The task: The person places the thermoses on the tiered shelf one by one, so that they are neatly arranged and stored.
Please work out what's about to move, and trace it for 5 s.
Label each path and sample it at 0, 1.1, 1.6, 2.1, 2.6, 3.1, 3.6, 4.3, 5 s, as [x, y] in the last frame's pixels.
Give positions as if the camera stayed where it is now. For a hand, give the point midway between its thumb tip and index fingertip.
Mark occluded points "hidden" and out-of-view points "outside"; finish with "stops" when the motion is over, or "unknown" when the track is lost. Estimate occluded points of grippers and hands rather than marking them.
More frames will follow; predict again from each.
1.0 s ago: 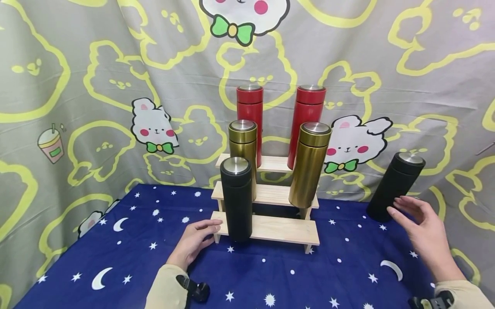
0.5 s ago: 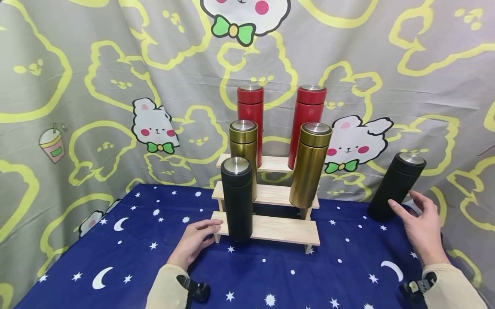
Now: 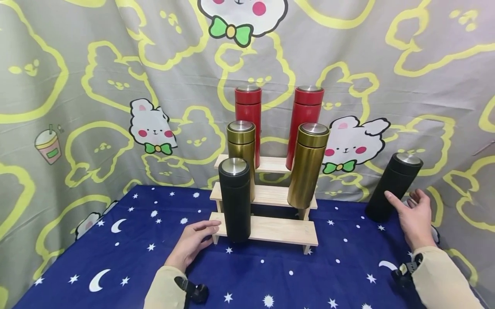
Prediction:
black thermos with silver lid: [394, 188] [393, 188] [386, 192] [381, 198] [375, 204] [368, 210] [364, 211] [356, 207] [335, 205]
right hand: [408, 192] [398, 190] [390, 193] [383, 199] [377, 206] [372, 209] [367, 210] [357, 207] [335, 207]

